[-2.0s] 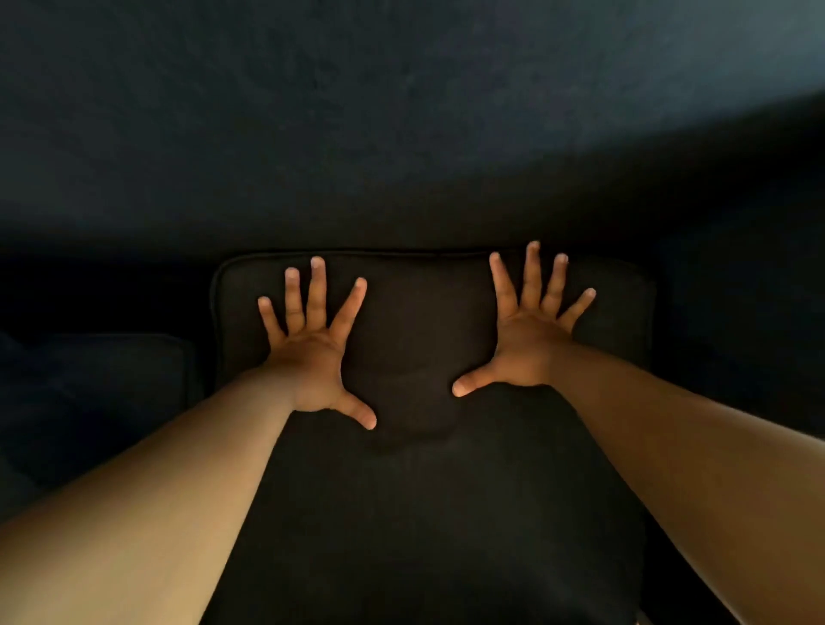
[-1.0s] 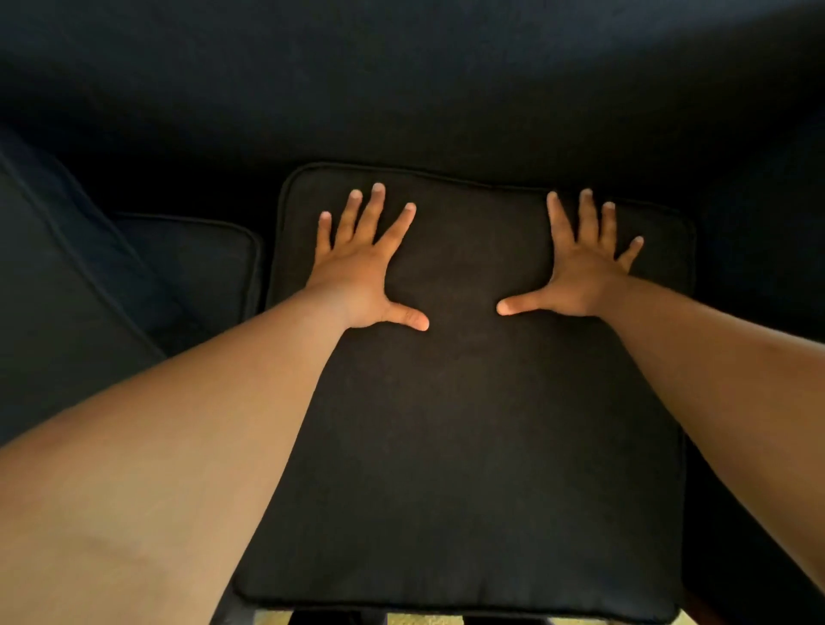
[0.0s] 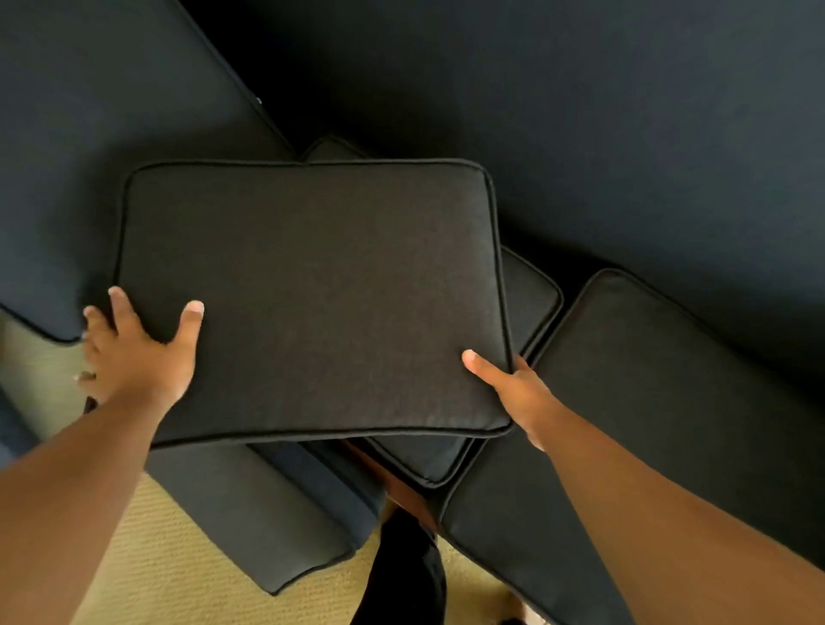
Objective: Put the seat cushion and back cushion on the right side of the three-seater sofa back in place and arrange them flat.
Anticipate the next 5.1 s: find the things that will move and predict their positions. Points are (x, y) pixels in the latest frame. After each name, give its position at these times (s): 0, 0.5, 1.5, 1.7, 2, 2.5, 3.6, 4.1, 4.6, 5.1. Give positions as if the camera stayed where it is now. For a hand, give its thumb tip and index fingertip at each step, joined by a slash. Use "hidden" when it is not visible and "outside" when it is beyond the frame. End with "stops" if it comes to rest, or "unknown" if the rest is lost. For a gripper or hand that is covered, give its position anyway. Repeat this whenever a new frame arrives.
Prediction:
dark grey rectangular back cushion: (309, 299) (344, 323) (614, 449) (643, 476) (708, 555) (814, 477) (815, 416) (806, 388) (812, 329) (794, 331)
left hand: (193, 303)/(113, 295) (192, 333)/(163, 399) (543, 417)/(473, 421) (573, 430)/(481, 428) (678, 437)/(639, 454) outside outside outside outside outside
right hand: (462, 354)/(484, 350) (525, 353)/(534, 352) outside outside outside outside outside outside outside outside

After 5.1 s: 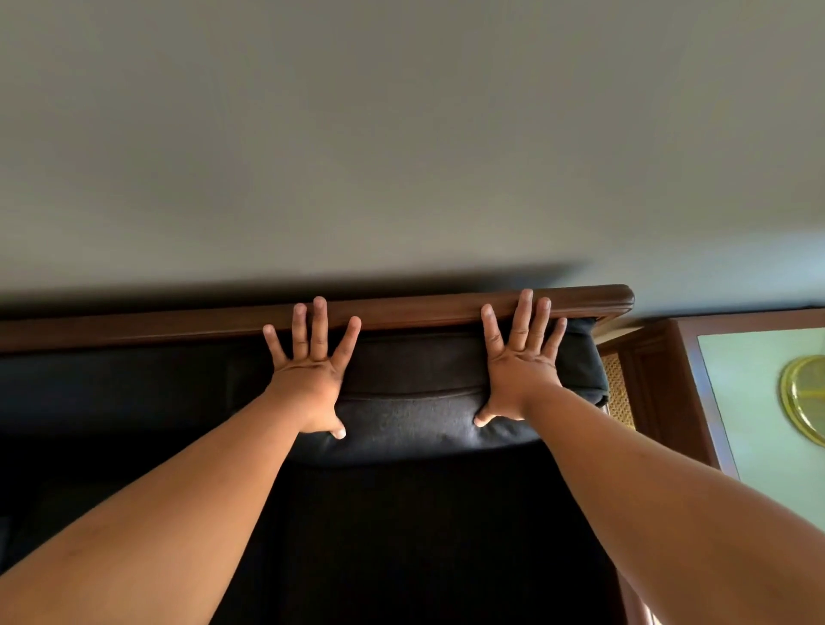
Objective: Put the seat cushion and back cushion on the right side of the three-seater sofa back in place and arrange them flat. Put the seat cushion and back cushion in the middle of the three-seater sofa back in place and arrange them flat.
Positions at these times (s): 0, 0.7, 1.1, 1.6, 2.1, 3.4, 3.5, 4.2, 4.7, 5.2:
dark grey rectangular back cushion: (419, 390) (436, 357) stops
left hand: (345, 437)/(344, 313) outside/(275, 613) outside outside outside outside outside outside outside outside
right hand: (468, 423)/(502, 297) (449, 549)/(434, 480) outside outside outside outside outside outside outside outside

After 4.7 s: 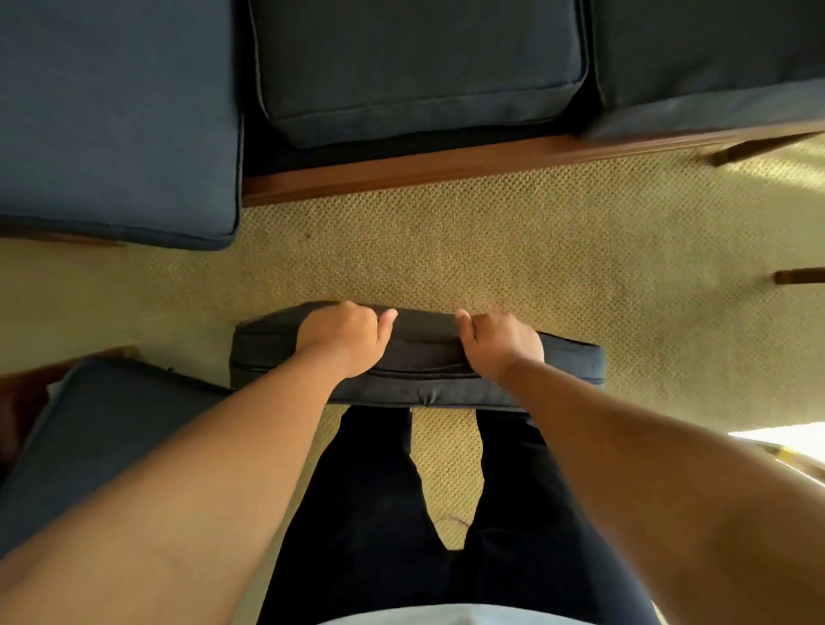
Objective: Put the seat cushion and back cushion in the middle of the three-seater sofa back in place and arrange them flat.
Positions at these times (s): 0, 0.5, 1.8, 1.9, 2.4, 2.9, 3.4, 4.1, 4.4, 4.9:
large dark grey seat cushion: (419, 361) (537, 351) outside outside outside outside stops
dark grey zippered back cushion: (419, 64) (419, 64) (419, 64) (419, 64) (419, 64) (419, 64) (419, 64) (419, 64) (419, 64) outside
left hand: (392, 307)/(360, 335) (568, 272)/(494, 341) unknown
right hand: (460, 309)/(478, 345) (691, 282)/(688, 343) unknown

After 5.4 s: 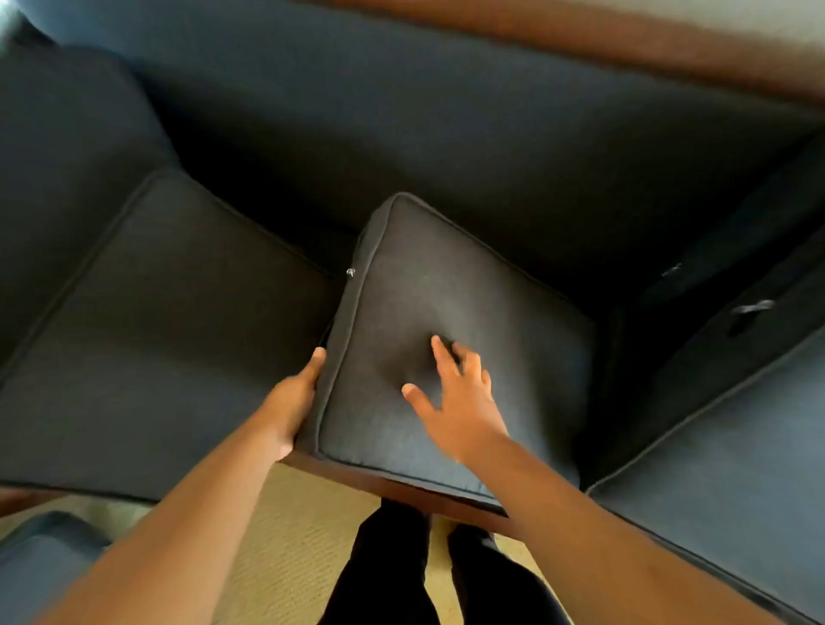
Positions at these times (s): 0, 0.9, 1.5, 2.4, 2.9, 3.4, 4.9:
dark grey zippered back cushion: (451, 348) (585, 390) (355, 346) (255, 325) stops
left hand: (329, 343)/(346, 378) (601, 481)/(566, 517) (208, 322)/(191, 376) (36, 342)/(9, 301) (329, 355)/(340, 321) (718, 394)/(696, 347) outside
right hand: (407, 382)/(437, 333) (706, 491)/(696, 539) (318, 309)/(323, 380) (137, 406)/(164, 401) (436, 429)/(451, 411) outside outside

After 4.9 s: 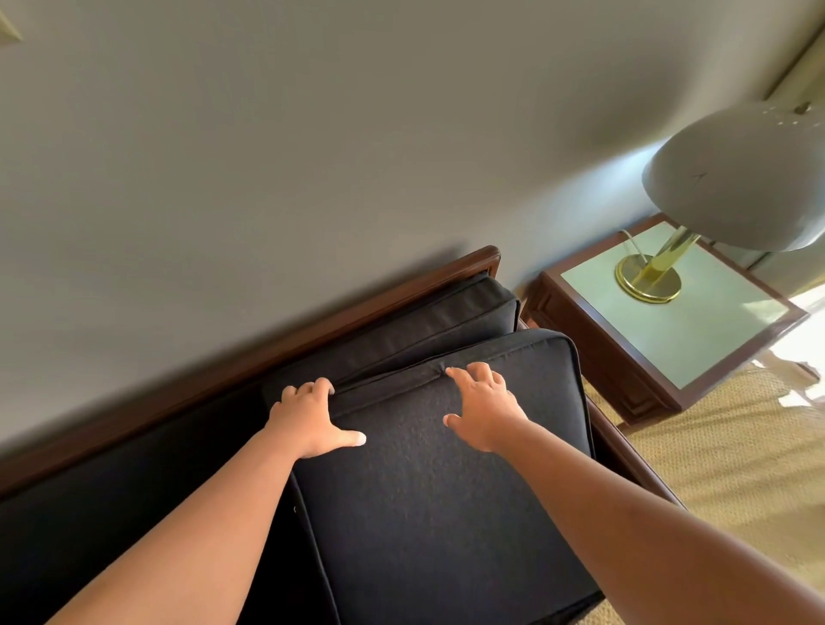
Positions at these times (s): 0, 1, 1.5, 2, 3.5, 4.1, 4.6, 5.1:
large dark grey seat cushion: (445, 483) (445, 483) (443, 545) (475, 594) outside outside outside outside
left hand: (367, 436)/(333, 393) (331, 464)/(311, 445) (348, 552)/(301, 503) outside outside outside outside outside
right hand: (443, 414)/(451, 363) (440, 478)/(442, 416) (407, 502)/(390, 412) outside/(403, 538) outside outside outside outside

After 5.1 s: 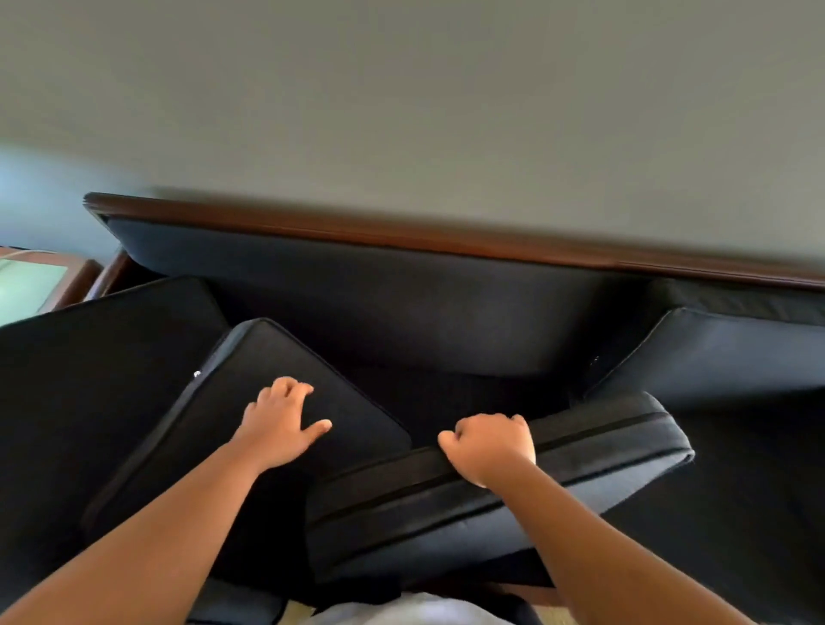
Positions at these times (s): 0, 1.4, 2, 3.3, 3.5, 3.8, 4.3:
large dark grey seat cushion: (483, 496) (497, 495) (500, 511) (491, 585) (491, 601) (485, 578) (481, 603)
dark grey zippered back cushion: (251, 432) (280, 383) (338, 397) (393, 397) (404, 396) (402, 394) (456, 492)
left hand: (332, 421)/(310, 386) (219, 279)/(196, 335) (273, 374)/(261, 403) (412, 425)/(372, 341) (421, 414)/(366, 343) (406, 419)/(359, 360) (441, 535)/(460, 450)
right hand: (452, 429)/(466, 458) (442, 425)/(460, 442) (467, 473)/(492, 445) outside/(554, 557) outside/(556, 579) outside/(547, 520) (503, 544)/(469, 447)

